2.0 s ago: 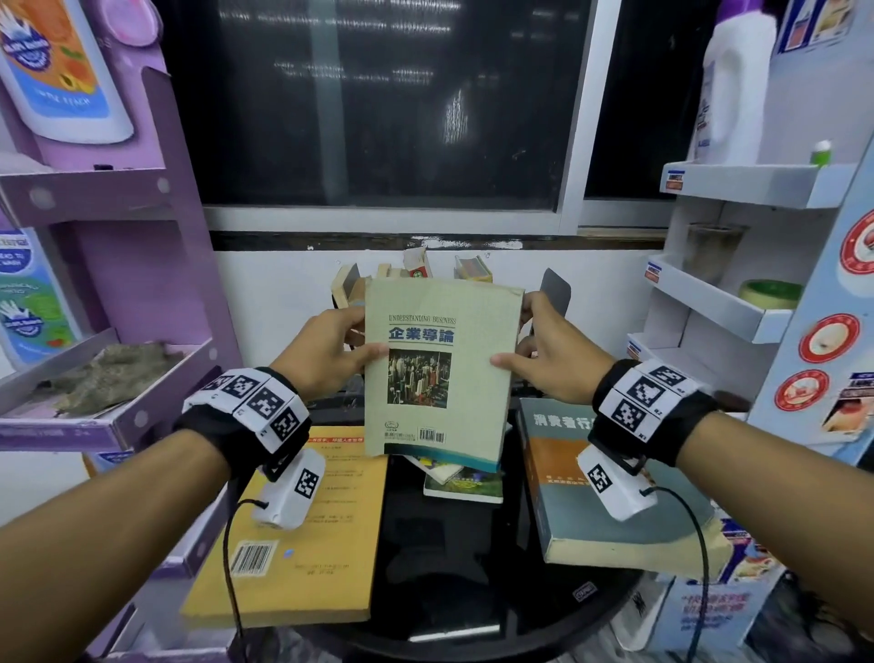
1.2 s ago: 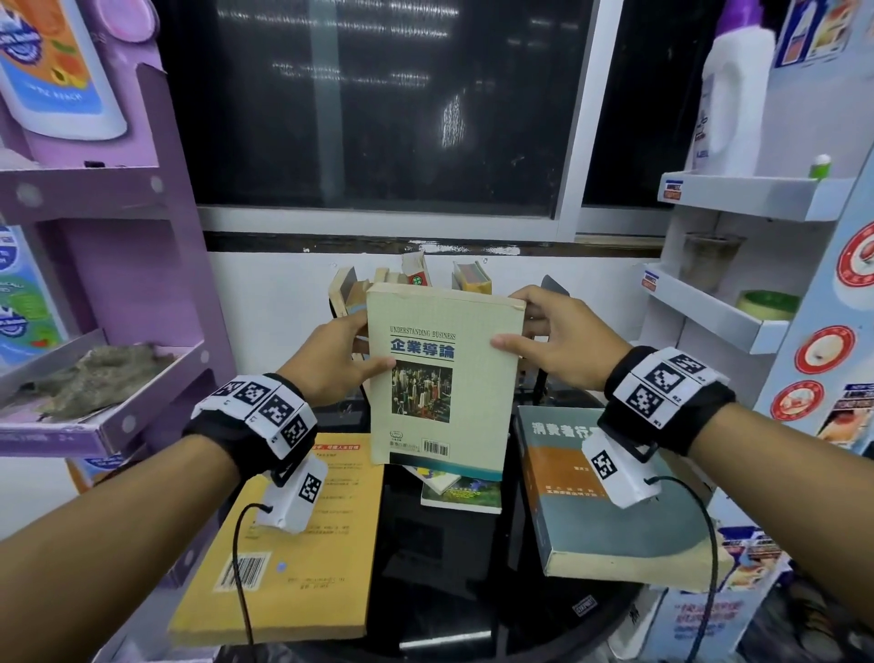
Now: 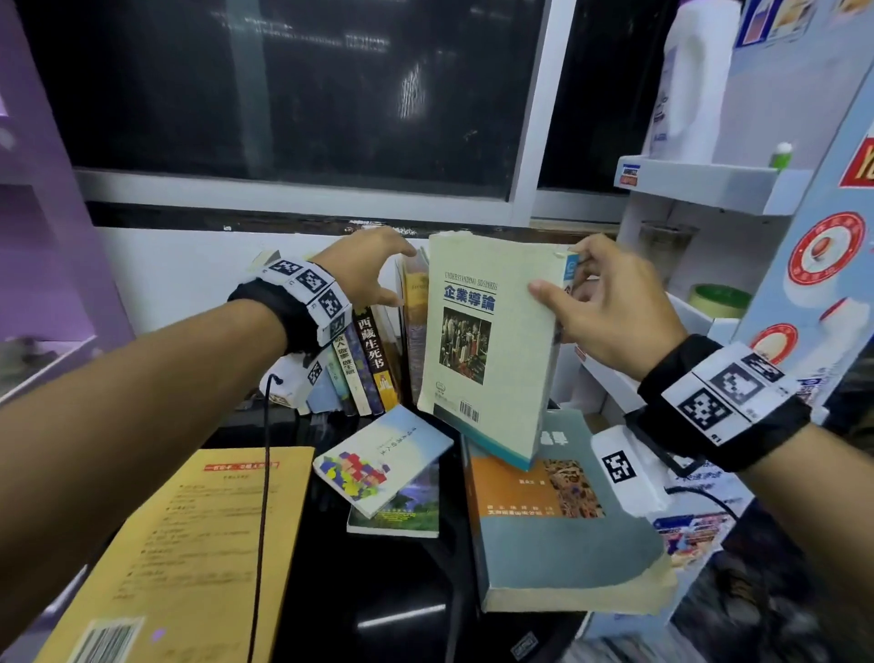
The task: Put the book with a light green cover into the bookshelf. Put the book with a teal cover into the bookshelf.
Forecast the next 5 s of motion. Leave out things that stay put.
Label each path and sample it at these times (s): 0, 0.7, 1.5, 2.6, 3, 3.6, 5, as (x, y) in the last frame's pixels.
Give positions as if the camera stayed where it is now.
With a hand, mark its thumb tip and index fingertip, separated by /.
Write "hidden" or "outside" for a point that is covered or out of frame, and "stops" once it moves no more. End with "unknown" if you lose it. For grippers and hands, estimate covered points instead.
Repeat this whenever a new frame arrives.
light green book: (492, 344) (481, 327) (449, 305) (425, 316) (425, 319) (426, 322) (485, 341)
teal book with orange band: (560, 509) (560, 509) (560, 509) (560, 509) (560, 509) (560, 509) (548, 494)
left hand: (402, 305)/(410, 252) (416, 307)/(411, 275) (415, 304)/(403, 286) (415, 303)/(405, 282) (415, 305)/(404, 282) (415, 305)/(408, 281) (500, 489)/(458, 466)
right hand: (531, 280)/(556, 264) (518, 269)/(547, 258) (474, 252)/(500, 240) (442, 277)/(460, 269) (443, 322)/(439, 254) (439, 319)/(434, 255) (575, 502)/(578, 450)

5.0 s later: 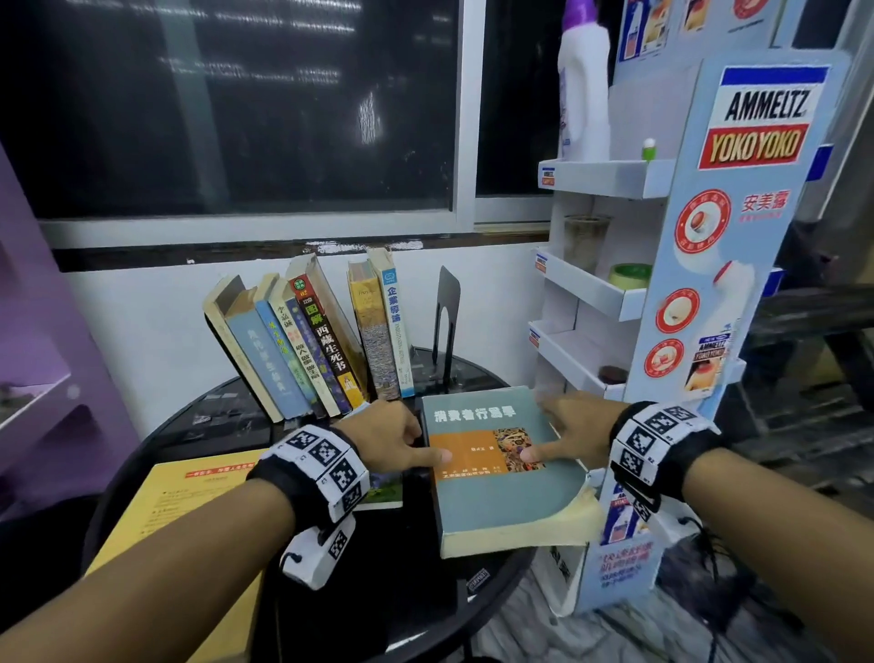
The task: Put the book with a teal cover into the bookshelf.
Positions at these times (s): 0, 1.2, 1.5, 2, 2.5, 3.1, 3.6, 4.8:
teal book with orange band: (501, 461) (501, 464) (501, 465) (505, 466) (512, 427) (492, 381) (484, 387) (481, 394)
left hand: (451, 454)/(418, 445) (472, 453)/(440, 451) (471, 440)/(436, 445) (467, 447)/(441, 461) (459, 425)/(468, 393) (438, 390)/(418, 298) (432, 404)/(428, 326) (505, 442)/(445, 322)
right hand: (517, 458)/(523, 418) (531, 462)/(532, 448) (532, 463)/(527, 447) (541, 468)/(525, 432) (547, 427)/(548, 379) (523, 393)/(547, 330) (521, 389)/(563, 338) (483, 363)/(516, 322)

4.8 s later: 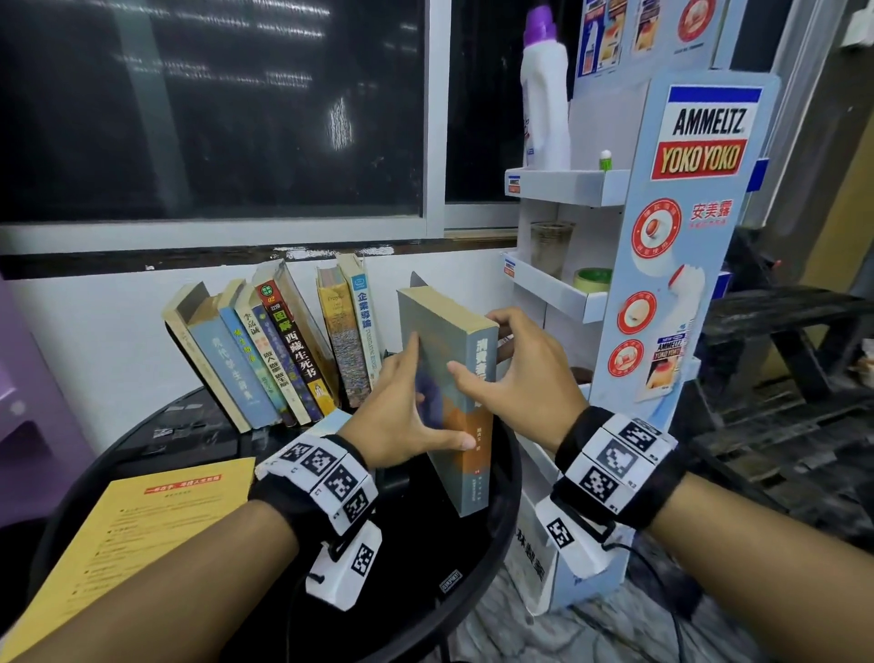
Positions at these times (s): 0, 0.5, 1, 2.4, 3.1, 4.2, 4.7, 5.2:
teal book with orange band: (451, 396) (457, 396) (449, 380) (400, 333) (384, 298) (387, 329) stops
left hand: (474, 443)/(415, 327) (484, 439)/(417, 329) (440, 400)/(409, 301) (359, 323)/(349, 289) (359, 321)/(346, 290) (357, 320)/(346, 283) stops
right hand: (451, 366)/(483, 326) (455, 353)/(497, 327) (448, 324)/(488, 306) (399, 277)/(434, 261) (371, 235)/(406, 220) (372, 286)/(399, 273) (378, 313)/(385, 265) (379, 330)/(379, 263)

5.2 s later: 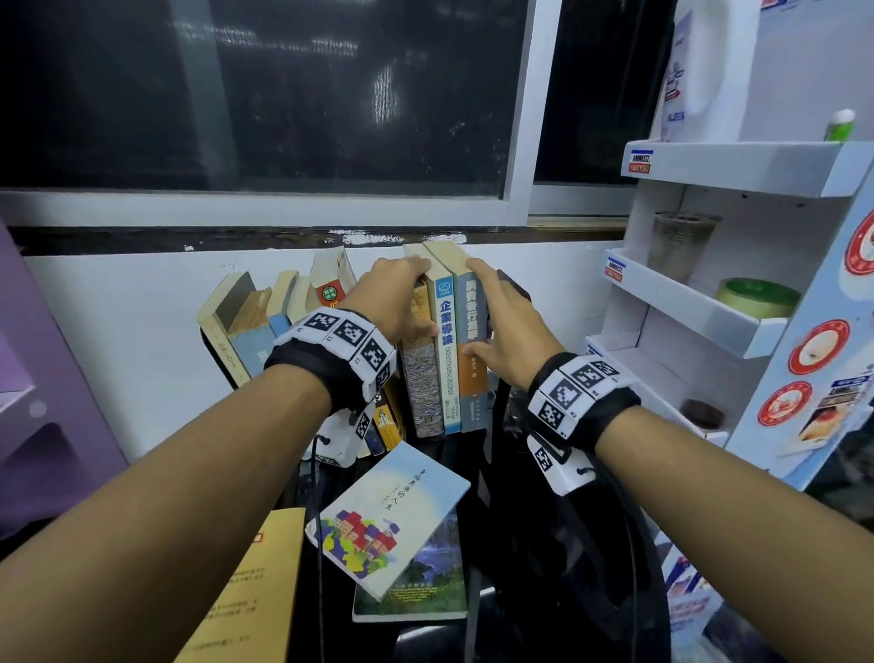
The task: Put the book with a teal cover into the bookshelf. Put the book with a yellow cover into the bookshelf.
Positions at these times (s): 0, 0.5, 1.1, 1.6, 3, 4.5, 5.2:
yellow book: (257, 595) (257, 595) (257, 595) (257, 595) (248, 602) (227, 541) (211, 470)
left hand: (438, 330)/(426, 282) (440, 330)/(427, 290) (407, 372)/(392, 289) (231, 577)/(226, 470) outside (21, 626)/(1, 588) outside
right hand: (463, 348)/(471, 261) (465, 349)/(471, 263) (442, 369)/(446, 290) (297, 569)/(329, 458) outside/(255, 612) (186, 651)/(241, 543) (170, 526)/(202, 415)

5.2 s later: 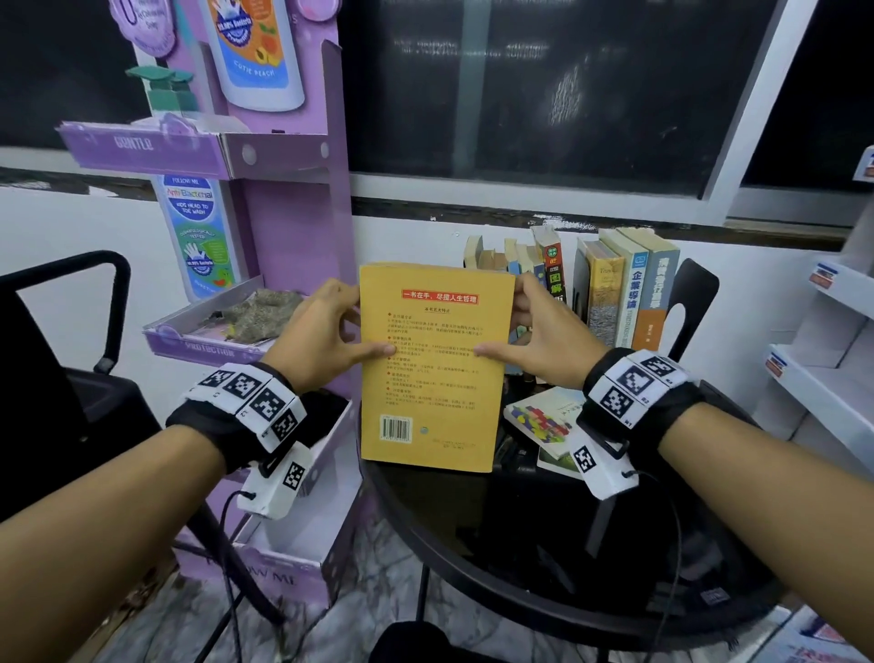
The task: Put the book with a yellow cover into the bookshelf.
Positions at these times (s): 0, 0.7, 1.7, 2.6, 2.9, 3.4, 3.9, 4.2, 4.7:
yellow book: (433, 368) (452, 357) (726, 317) (751, 316) (747, 312) (727, 283) (693, 281) (685, 289) (682, 294)
left hand: (393, 348)/(383, 310) (412, 330)/(408, 286) (639, 279)/(641, 207) (657, 293)/(656, 258) (656, 293)/(655, 259) (659, 292)/(659, 254) (659, 290)/(657, 253) (657, 291)/(653, 253) (659, 291)/(655, 246)
right hand: (476, 349)/(494, 298) (500, 321)/(514, 283) (768, 284)/(821, 262) (786, 281)/(838, 260) (785, 270)/(836, 253) (753, 238)/(795, 216) (698, 258)/(728, 246) (683, 273)/(710, 263) (678, 280)/(704, 256)

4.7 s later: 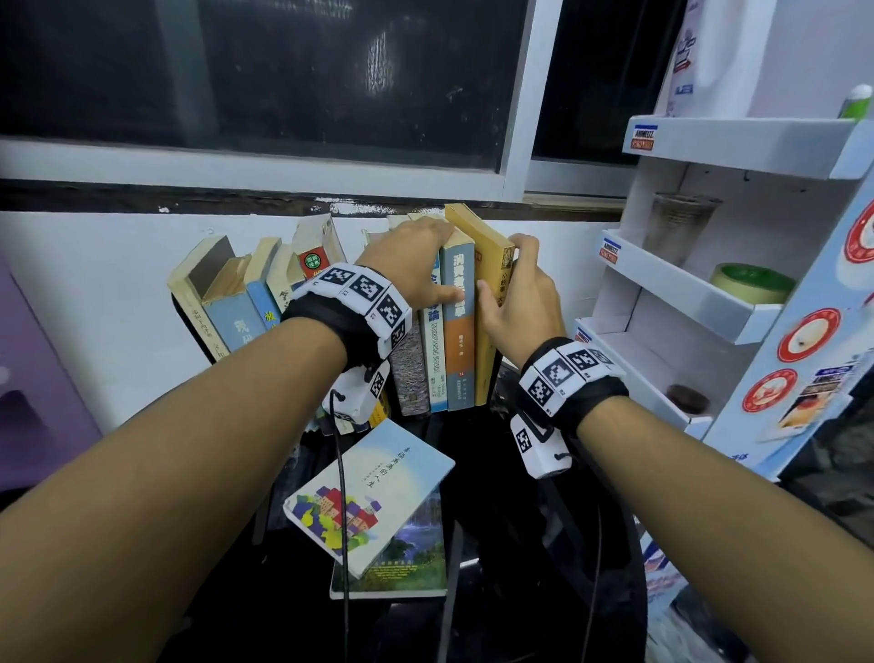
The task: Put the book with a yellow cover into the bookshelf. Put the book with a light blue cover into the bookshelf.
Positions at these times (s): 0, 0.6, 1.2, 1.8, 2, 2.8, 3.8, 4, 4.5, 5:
yellow book: (488, 298) (483, 317) (486, 321) (501, 332) stops
small light blue book: (369, 495) (369, 495) (369, 495) (369, 495) (369, 495) (374, 492) (385, 493) (384, 493) (383, 446) (386, 444)
left hand: (463, 295)/(451, 236) (462, 295)/(450, 249) (460, 295)/(451, 253) (406, 402)/(403, 332) (369, 469)/(357, 405) (342, 529)/(320, 499) (362, 495)/(341, 481) (357, 499)/(350, 477) (334, 458)/(344, 407) (337, 434)/(339, 372)
right hand: (481, 280)/(503, 248) (486, 294)/(485, 230) (482, 289)/(478, 227) (462, 388)/(473, 345) (440, 452)/(465, 431) (405, 498)/(448, 470) (405, 503)/(436, 458) (405, 508)/(432, 467) (409, 471)/(428, 389) (419, 417)/(425, 380)

